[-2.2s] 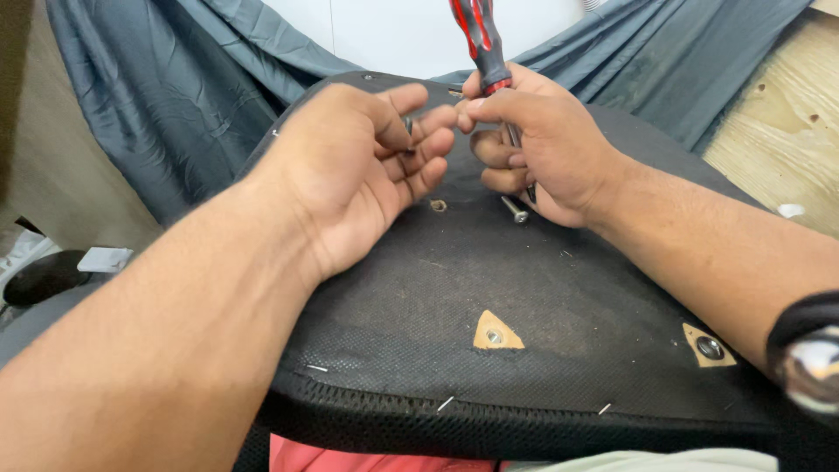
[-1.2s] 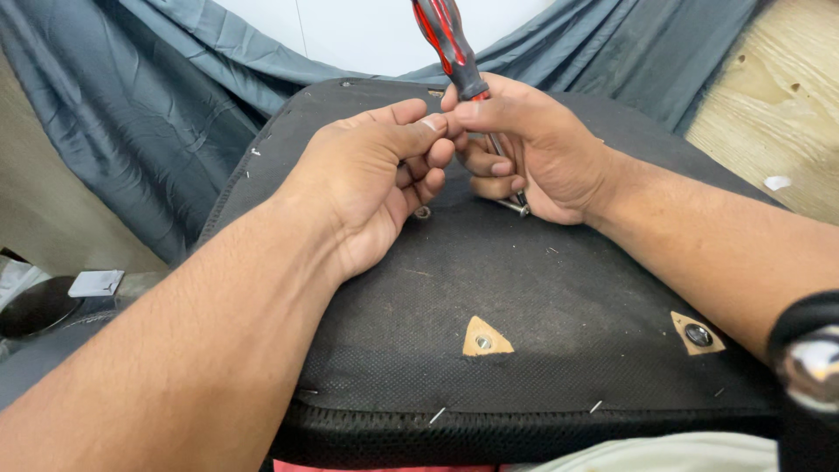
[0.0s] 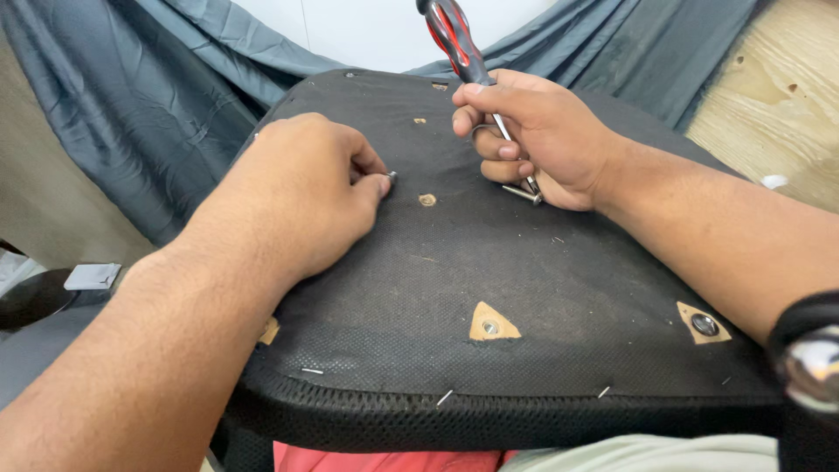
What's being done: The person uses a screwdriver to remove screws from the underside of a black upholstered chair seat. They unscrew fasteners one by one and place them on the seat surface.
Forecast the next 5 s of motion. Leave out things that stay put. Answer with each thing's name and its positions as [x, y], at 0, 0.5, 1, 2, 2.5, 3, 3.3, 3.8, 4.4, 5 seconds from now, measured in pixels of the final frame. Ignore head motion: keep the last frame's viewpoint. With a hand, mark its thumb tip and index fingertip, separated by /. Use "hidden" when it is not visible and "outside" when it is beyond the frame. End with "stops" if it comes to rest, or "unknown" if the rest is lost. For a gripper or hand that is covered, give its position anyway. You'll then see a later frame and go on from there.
red and black screwdriver: [477, 81] [480, 81] [488, 51] [476, 42] [445, 41] [424, 39] [436, 36] [442, 29] [453, 37] [437, 31]
long silver bolt: [523, 193] [523, 193] [446, 190] [459, 182] [455, 179] [450, 174] [447, 171] [442, 167] [443, 175] [504, 195]
short dark screw: [392, 176] [436, 195] [437, 189] [438, 175] hidden hidden hidden [424, 171] stops
left hand: [375, 184]/[369, 181] [426, 190]/[404, 188] [408, 180]/[421, 178] [438, 188]/[417, 183] [435, 183]/[415, 182] [441, 184]/[415, 169] [428, 179]/[405, 156] [398, 177]/[371, 134] [360, 99]/[357, 81] [329, 78]/[366, 75]
right hand: [473, 88]/[461, 105] [467, 85]/[469, 101] [486, 39]/[458, 62] [462, 56]/[446, 43] [440, 118]/[412, 101] [419, 119]/[399, 115] [421, 111]/[400, 109] [428, 96]/[418, 100] [422, 118]/[406, 107] [418, 116]/[406, 101]

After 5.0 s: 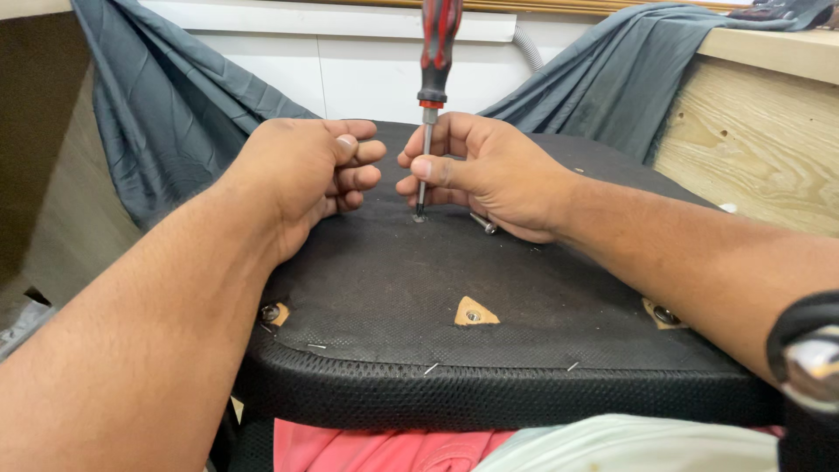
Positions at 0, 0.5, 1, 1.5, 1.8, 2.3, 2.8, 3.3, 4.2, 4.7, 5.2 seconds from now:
red and black screwdriver: [431, 98] [422, 97] [433, 100] [440, 103] [439, 100] [429, 102] [424, 106] [462, 108] [432, 99] [424, 98] [437, 99]
left hand: [344, 134]/[374, 133] [361, 133]/[374, 131] [384, 171]/[380, 146] [370, 151]/[378, 146] [382, 172]/[387, 171] [404, 214]/[400, 187] [422, 227]/[406, 210] [424, 227]/[417, 187] [420, 217]/[411, 197] [422, 213]/[414, 197] [420, 215]/[405, 202]
right hand: [417, 163]/[407, 153] [417, 166]/[408, 156] [420, 171]/[405, 154] [430, 172]/[409, 159] [429, 166]/[408, 153] [418, 161]/[407, 155] [413, 165]/[404, 160] [419, 150]/[392, 139] [418, 159]/[406, 165] [418, 163]/[397, 156] [418, 159]/[414, 154]

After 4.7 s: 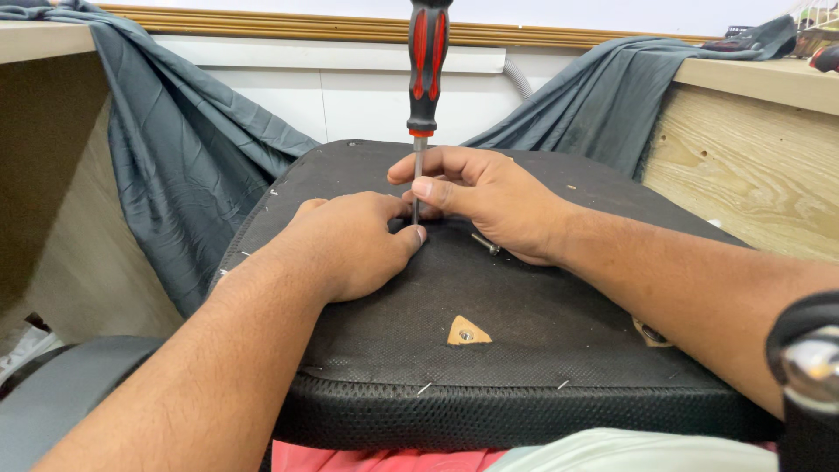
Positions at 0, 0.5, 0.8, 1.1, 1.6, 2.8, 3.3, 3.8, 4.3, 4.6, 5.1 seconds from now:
red and black screwdriver: [421, 126] [433, 127] [426, 126] [431, 126] [426, 126] [438, 127] [437, 126] [433, 130] [449, 128] [439, 124] [442, 125]
right hand: [415, 188]/[395, 181] [416, 184]/[411, 178] [418, 180]/[403, 180] [421, 181]/[401, 181] [422, 183]/[414, 185] [426, 182]/[408, 185] [420, 189]/[409, 190] [415, 197]/[418, 197] stops

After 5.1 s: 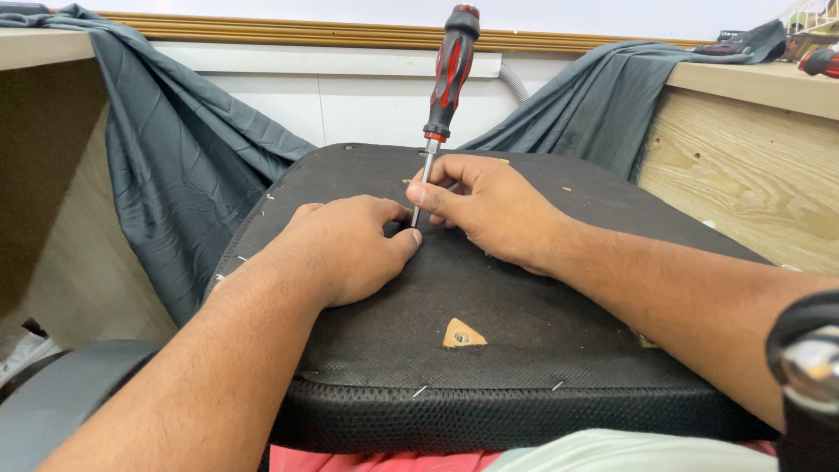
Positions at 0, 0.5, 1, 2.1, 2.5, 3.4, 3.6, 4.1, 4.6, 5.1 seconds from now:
red and black screwdriver: [437, 128] [432, 126] [425, 126] [408, 125] [413, 125] [411, 131] [417, 126] [414, 132] [429, 124] [426, 125]
right hand: [413, 193]/[417, 200] [413, 181]/[406, 190] [415, 183]/[400, 176] [407, 192]/[402, 175] [407, 193]/[400, 175] [407, 189]/[397, 182] [406, 189]/[393, 184] [407, 205]/[411, 201] [412, 192]/[397, 189] [413, 190]/[402, 195]

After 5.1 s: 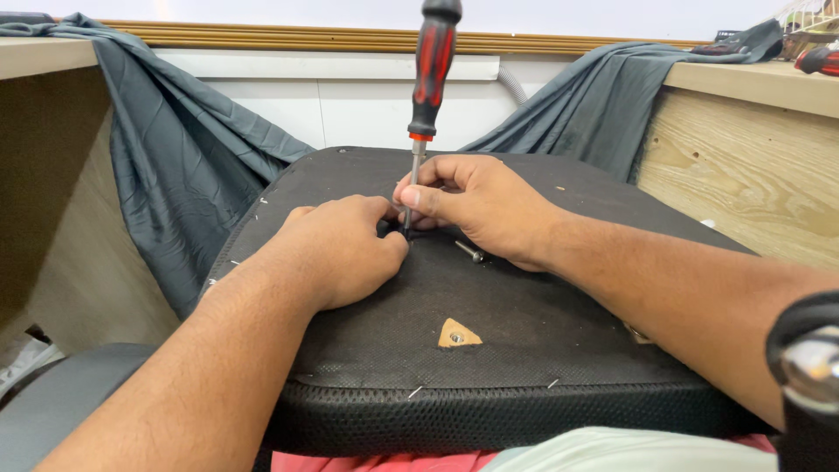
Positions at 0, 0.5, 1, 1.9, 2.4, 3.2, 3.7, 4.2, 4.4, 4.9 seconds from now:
red and black screwdriver: [422, 130] [447, 134] [463, 142] [536, 132] [541, 135] [548, 135] [550, 132] [550, 132] [547, 135] [542, 137]
long silver bolt: [469, 250] [469, 250] [469, 250] [423, 197] [404, 175] [406, 180] [407, 183] [407, 177] hidden hidden
short dark screw: [406, 236] [408, 236] hidden hidden [405, 255] stops
left hand: [395, 245]/[382, 226] [395, 246]/[386, 223] [395, 246]/[384, 225] [452, 232]/[450, 228] [404, 163]/[399, 171] [416, 187]/[418, 184] [407, 164]/[404, 169] [403, 157]/[399, 165] [412, 158]/[413, 163] [403, 165]/[401, 167]
right hand: [409, 194]/[399, 199] [412, 190]/[399, 201] [410, 187]/[395, 206] [487, 143]/[476, 173] [489, 145]/[476, 181] [496, 144]/[481, 180] [499, 140]/[483, 174] [497, 143]/[481, 177] [495, 143]/[479, 177] [491, 145]/[474, 185]

